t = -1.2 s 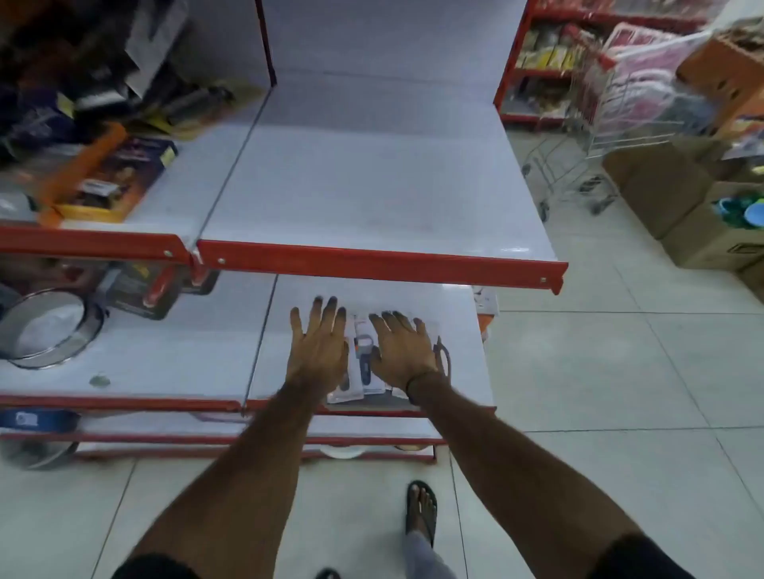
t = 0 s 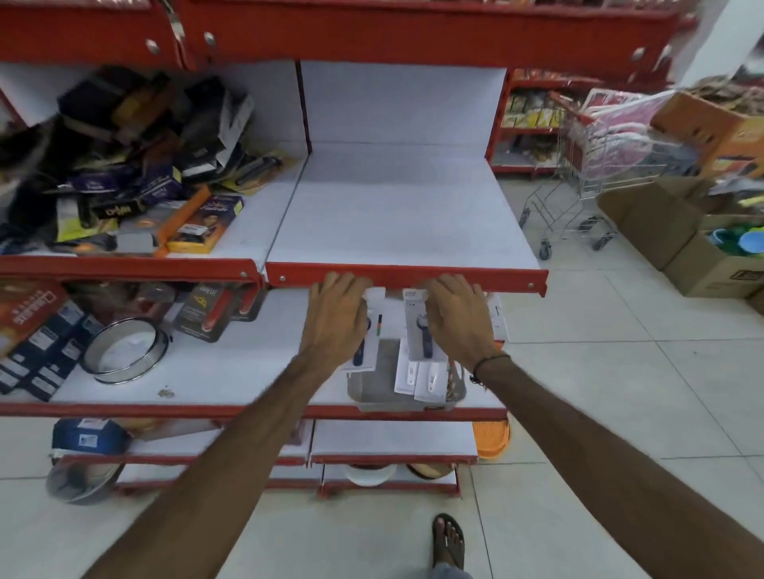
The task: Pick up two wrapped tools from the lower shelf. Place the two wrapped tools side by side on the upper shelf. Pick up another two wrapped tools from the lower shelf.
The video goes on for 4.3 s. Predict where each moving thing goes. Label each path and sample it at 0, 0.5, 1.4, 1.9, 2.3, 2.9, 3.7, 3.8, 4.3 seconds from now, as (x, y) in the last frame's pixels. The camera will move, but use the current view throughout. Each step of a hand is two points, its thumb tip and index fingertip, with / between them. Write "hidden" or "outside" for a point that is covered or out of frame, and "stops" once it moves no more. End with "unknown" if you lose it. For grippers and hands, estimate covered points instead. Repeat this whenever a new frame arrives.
packaged black bottle opener: (362, 333) (344, 215) (342, 239) (347, 244) (347, 244) (347, 244) (347, 244) (347, 244) hidden
packaged black bottle opener: (423, 326) (415, 213) (388, 239) (387, 246) stops
packaged white bottle opener: (406, 369) (406, 369) (406, 369) (406, 369) (406, 369) (406, 369) (404, 341) (398, 320) (418, 209)
packaged white bottle opener: (432, 377) (432, 377) (432, 377) (432, 377) (432, 377) (432, 377) (442, 349) (456, 332) (482, 209)
left hand: (356, 300)/(368, 286) (331, 160)/(341, 151) (335, 200)/(344, 194) (341, 220)/(336, 198) (391, 326)/(388, 321) (416, 359)/(414, 327) (388, 328)/(405, 307) (386, 293)/(402, 275) (405, 158)/(422, 158)
right hand: (437, 306)/(426, 289) (428, 158)/(414, 153) (396, 199)/(381, 199) (402, 213)/(393, 205) (417, 331)/(416, 316) (434, 350)/(441, 328) (457, 319)/(448, 307) (470, 295)/(458, 283) (500, 154)/(479, 150)

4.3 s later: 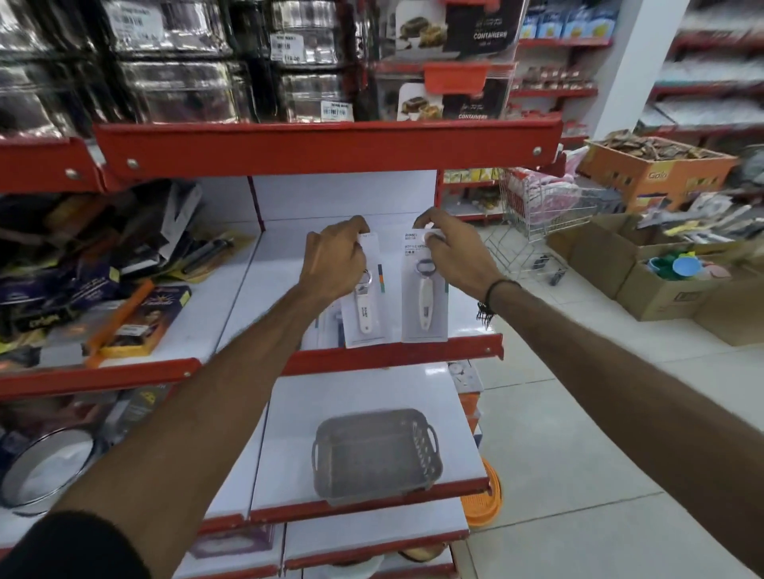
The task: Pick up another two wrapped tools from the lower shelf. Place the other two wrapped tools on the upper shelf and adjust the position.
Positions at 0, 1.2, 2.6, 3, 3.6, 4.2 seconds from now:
packaged white bottle opener: (363, 294) (377, 317) stops
packaged white bottle opener: (425, 288) hidden hidden (442, 319) (420, 314) (409, 314)
left hand: (346, 243)/(364, 241) (293, 338)/(300, 303) (335, 341)/(337, 322) (339, 331)/(339, 314) (381, 336)/(376, 317) (381, 338)/(377, 317)
right hand: (435, 234)/(415, 233) (362, 332)/(359, 298) (384, 342)/(372, 310) (397, 331)/(383, 294) (427, 336)/(415, 302) (414, 338)/(404, 303)

